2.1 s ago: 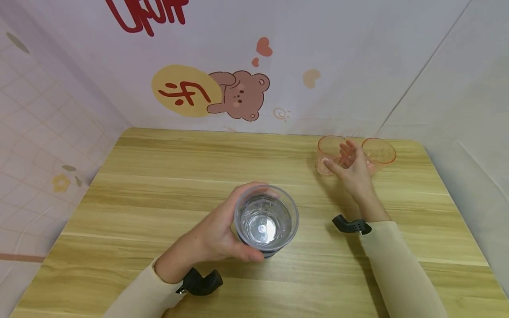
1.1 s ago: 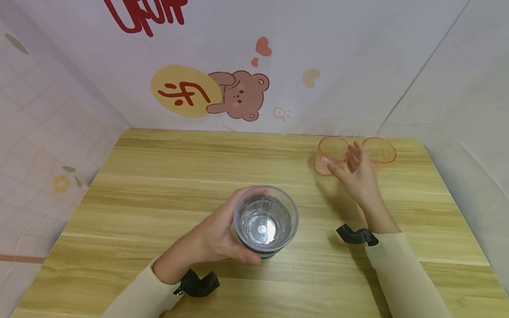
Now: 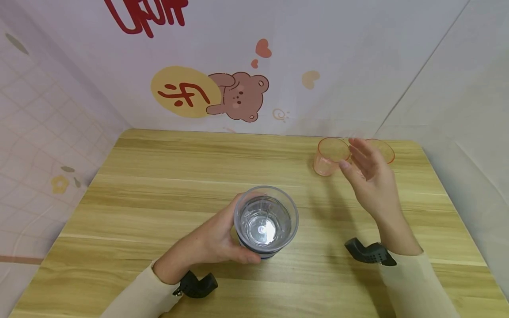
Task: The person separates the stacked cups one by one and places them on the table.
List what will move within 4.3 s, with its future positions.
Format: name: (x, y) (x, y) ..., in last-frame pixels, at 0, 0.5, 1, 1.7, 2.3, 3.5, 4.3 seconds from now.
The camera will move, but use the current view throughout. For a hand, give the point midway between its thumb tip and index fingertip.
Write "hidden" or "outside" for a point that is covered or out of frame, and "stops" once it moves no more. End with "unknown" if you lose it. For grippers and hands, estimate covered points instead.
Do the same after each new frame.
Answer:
right hand: (349, 151) (345, 156) (336, 163) (319, 175) (304, 186) (274, 217) (273, 216)

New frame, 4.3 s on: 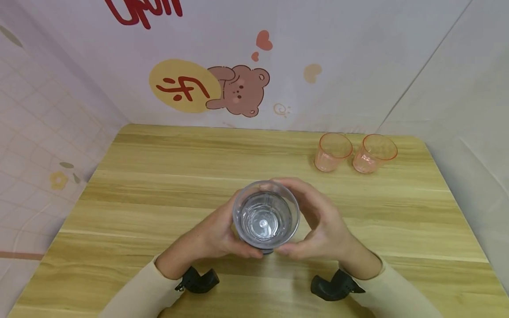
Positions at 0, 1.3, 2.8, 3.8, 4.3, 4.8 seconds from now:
clear plastic cup: (266, 216) (271, 210) (291, 174) (302, 153) (299, 149) (295, 149)
right hand: (274, 214) (279, 208) (302, 170) (310, 147) (306, 145) (302, 147)

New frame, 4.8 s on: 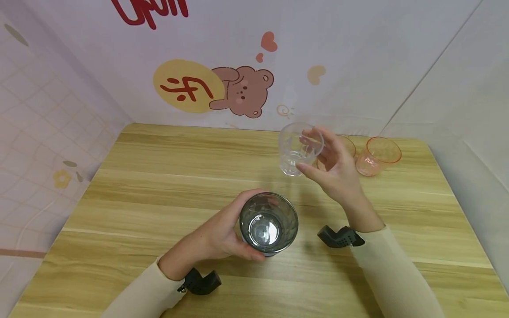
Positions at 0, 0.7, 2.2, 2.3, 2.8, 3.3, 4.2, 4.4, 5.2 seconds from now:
right hand: (306, 149) (302, 148) (299, 149) (299, 150) (303, 150) (303, 153) (315, 169) (313, 174) (309, 182)

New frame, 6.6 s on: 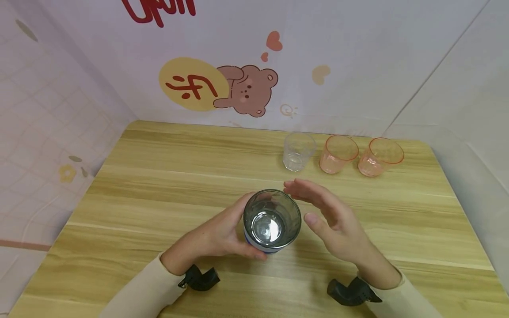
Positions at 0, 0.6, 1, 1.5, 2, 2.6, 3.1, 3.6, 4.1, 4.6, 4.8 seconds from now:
dark gray translucent cup: (271, 220) (271, 220) (271, 220) (271, 220) (271, 220) (271, 219) (271, 219) (273, 219) (275, 217) (278, 213) (279, 208)
right hand: (300, 197) (296, 201) (294, 203) (290, 207) (286, 214) (277, 220) (277, 219) (278, 219) (281, 218) (283, 210) (284, 205)

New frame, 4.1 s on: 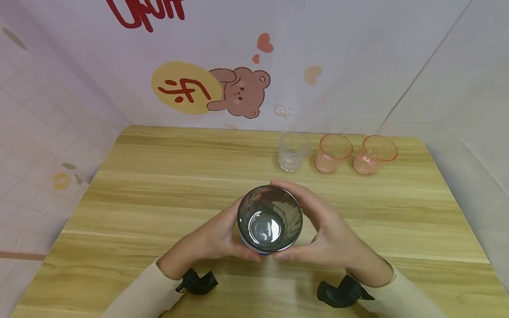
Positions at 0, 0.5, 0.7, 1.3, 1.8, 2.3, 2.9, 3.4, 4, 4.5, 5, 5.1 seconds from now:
dark gray translucent cup: (269, 219) (270, 215) (271, 210) (273, 189) (276, 173) (273, 161) (269, 149) (262, 148) (256, 148) (254, 147) stops
right hand: (274, 219) (275, 212) (276, 207) (275, 186) (278, 167) (275, 155) (272, 144) (267, 143) (259, 143) (257, 143) stops

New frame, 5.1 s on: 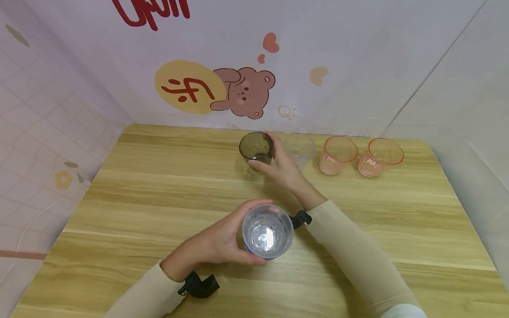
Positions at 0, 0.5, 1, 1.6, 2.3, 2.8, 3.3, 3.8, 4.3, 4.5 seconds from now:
right hand: (258, 147) (257, 147) (261, 146) (265, 149) (271, 158) (276, 168) (283, 177) (285, 190) (285, 205) (285, 210)

